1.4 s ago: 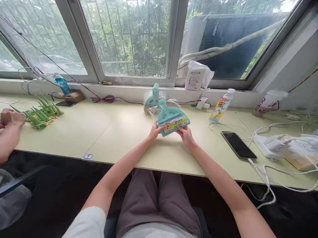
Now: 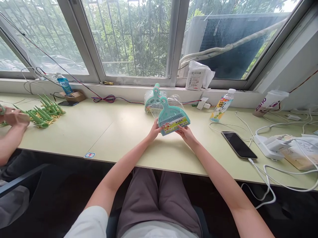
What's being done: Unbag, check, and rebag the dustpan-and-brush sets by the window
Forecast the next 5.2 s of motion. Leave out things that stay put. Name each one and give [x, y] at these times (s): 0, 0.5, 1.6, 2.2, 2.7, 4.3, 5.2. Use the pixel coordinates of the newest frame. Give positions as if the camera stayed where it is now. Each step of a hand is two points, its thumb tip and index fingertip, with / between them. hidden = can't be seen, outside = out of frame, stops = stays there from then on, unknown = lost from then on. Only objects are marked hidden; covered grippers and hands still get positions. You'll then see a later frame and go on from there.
teal dustpan-and-brush set: [173, 119] [174, 120] [176, 120] [176, 119] [176, 119] [162, 130] [174, 119]
clear plastic bag: [172, 104] [170, 107] [169, 111] [168, 110] [171, 121] [164, 133] [174, 118]
left hand: [166, 126]/[162, 118] [168, 129]/[165, 120] [167, 129]/[169, 129] [161, 119]/[156, 113] [166, 123]/[171, 120] unknown
right hand: [178, 125]/[178, 123] [177, 126]/[179, 125] [179, 126]/[181, 124] [178, 126]/[180, 124] [179, 125]/[181, 123] [170, 134]/[168, 130] [178, 126]/[179, 124]

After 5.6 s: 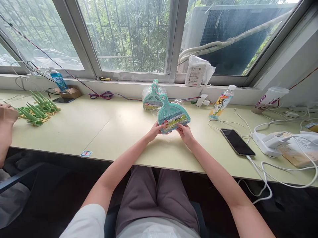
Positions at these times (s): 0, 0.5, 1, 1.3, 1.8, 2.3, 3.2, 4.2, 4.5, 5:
teal dustpan-and-brush set: [173, 116] [157, 111] [164, 118] [167, 119] [167, 120] [171, 118] [168, 117] [190, 114] [187, 110] [185, 100]
clear plastic bag: [173, 115] [157, 111] [164, 118] [166, 119] [166, 120] [170, 118] [168, 117] [190, 114] [187, 110] [185, 100]
left hand: [167, 125]/[168, 121] [153, 119]/[154, 115] [159, 125]/[161, 123] [162, 127]/[163, 125] [163, 128]/[162, 122] [166, 129]/[167, 125] [160, 124]/[158, 117] [152, 122]/[153, 119] [154, 123]/[156, 122] [160, 126]/[164, 127]
right hand: [177, 122]/[177, 121] [182, 124]/[182, 115] [177, 123]/[174, 123] [177, 122]/[176, 122] [176, 124]/[177, 124] [179, 122]/[180, 121] [178, 123]/[179, 117] [196, 118]/[199, 116] [193, 114]/[197, 111] [190, 106]/[195, 103]

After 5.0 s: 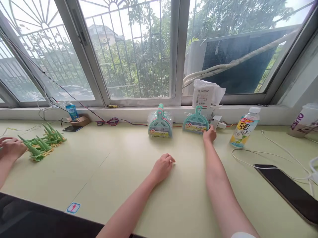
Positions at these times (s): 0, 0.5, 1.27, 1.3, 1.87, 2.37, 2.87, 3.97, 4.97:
teal dustpan-and-brush set: [196, 122] [192, 117] [191, 120] stops
clear plastic bag: [196, 122] [192, 117] [191, 120] stops
left hand: [170, 160]/[174, 161] [173, 163]/[178, 160] [173, 161]/[176, 162] [173, 161]/[176, 162] [172, 161]/[176, 162] [172, 161]/[176, 162] [170, 159]/[175, 162] [167, 156]/[170, 157] [150, 146]/[153, 142]
right hand: [203, 129]/[209, 125] [198, 122]/[203, 120] [198, 123]/[204, 121] [198, 123]/[204, 121] [198, 122]/[206, 120] [191, 129]/[204, 122] [197, 126]/[203, 125] [172, 133]/[174, 129] [169, 136]/[169, 134]

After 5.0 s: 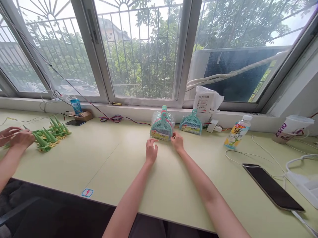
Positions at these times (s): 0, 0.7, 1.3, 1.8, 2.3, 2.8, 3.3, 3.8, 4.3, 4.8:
teal dustpan: [161, 129] [174, 149] [173, 144] [176, 148] [190, 142] [186, 142] [180, 151] [182, 159] [193, 169] [195, 168]
teal hand brush: [161, 130] [174, 151] [174, 144] [177, 149] [190, 143] [186, 143] [179, 152] [181, 159] [191, 164] [196, 162]
yellow printed label card: [160, 136] [174, 161] [178, 153] [183, 156] [194, 150] [192, 151] [219, 148] [236, 158] stops
clear plastic bag: [161, 128] [173, 152] [172, 146] [170, 146] [151, 146] [132, 146] stops
left hand: [155, 145]/[158, 141] [167, 149]/[167, 147] [166, 148]/[167, 144] [159, 142]/[162, 146] unknown
right hand: [172, 137]/[172, 135] [185, 153]/[183, 149] [181, 152]/[181, 151] [184, 152]/[184, 146] [195, 148]/[196, 144] [192, 149]/[192, 144] [216, 148]/[206, 145] [184, 153]/[184, 152] [196, 152]/[194, 158] [200, 149]/[197, 156]

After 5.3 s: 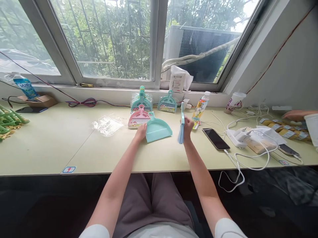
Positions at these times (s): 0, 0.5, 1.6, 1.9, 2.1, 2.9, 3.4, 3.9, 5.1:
teal dustpan: [158, 130] [159, 136] [165, 141] [168, 142] [169, 142] [165, 145] [162, 135] [157, 126] [158, 127]
teal hand brush: [173, 133] [178, 136] [167, 140] [166, 141] [168, 141] [164, 143] [162, 135] [157, 126] [158, 127]
yellow printed label card: [195, 124] [195, 124] [195, 124] [195, 124] [195, 124] [195, 124] [198, 124] [187, 123] [159, 134]
left hand: [148, 123]/[149, 128] [151, 128]/[149, 132] [156, 133]/[154, 138] [161, 135]/[155, 139] [160, 136]/[156, 139] [161, 135]/[160, 138] [157, 130]/[157, 131] [151, 124]/[151, 125] [156, 128]/[155, 126]

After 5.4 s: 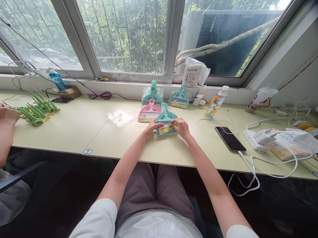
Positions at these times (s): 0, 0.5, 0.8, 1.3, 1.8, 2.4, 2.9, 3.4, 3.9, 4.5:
teal dustpan: [167, 121] [166, 116] [166, 115] [169, 115] [169, 115] [175, 114] [168, 119] [167, 120] [165, 122] [166, 117]
teal hand brush: [167, 121] [166, 117] [166, 116] [169, 115] [169, 115] [175, 114] [168, 119] [168, 120] [165, 122] [166, 117]
yellow printed label card: [167, 128] [167, 124] [168, 122] [172, 121] [172, 120] [177, 118] [172, 123] [172, 123] [169, 125] [169, 121]
clear plastic bag: [121, 116] [121, 116] [121, 116] [118, 118] [120, 118] [148, 118] [143, 118] [142, 117] [139, 116] [154, 101]
left hand: [164, 124]/[163, 121] [162, 120]/[160, 117] [161, 118]/[159, 115] [131, 119]/[123, 112] [121, 119]/[125, 116] [145, 116]/[147, 118] [147, 122]/[146, 120] [147, 121]/[147, 121] [143, 116]/[144, 116] [141, 108]/[135, 107]
right hand: [173, 124]/[170, 124] [178, 118]/[182, 113] [169, 121]/[169, 120] [173, 121]/[174, 119] [172, 121]/[174, 119] [177, 119]/[179, 118] [173, 123]/[173, 121] [173, 123]/[172, 121] [171, 125]/[171, 123] [170, 122]/[171, 120]

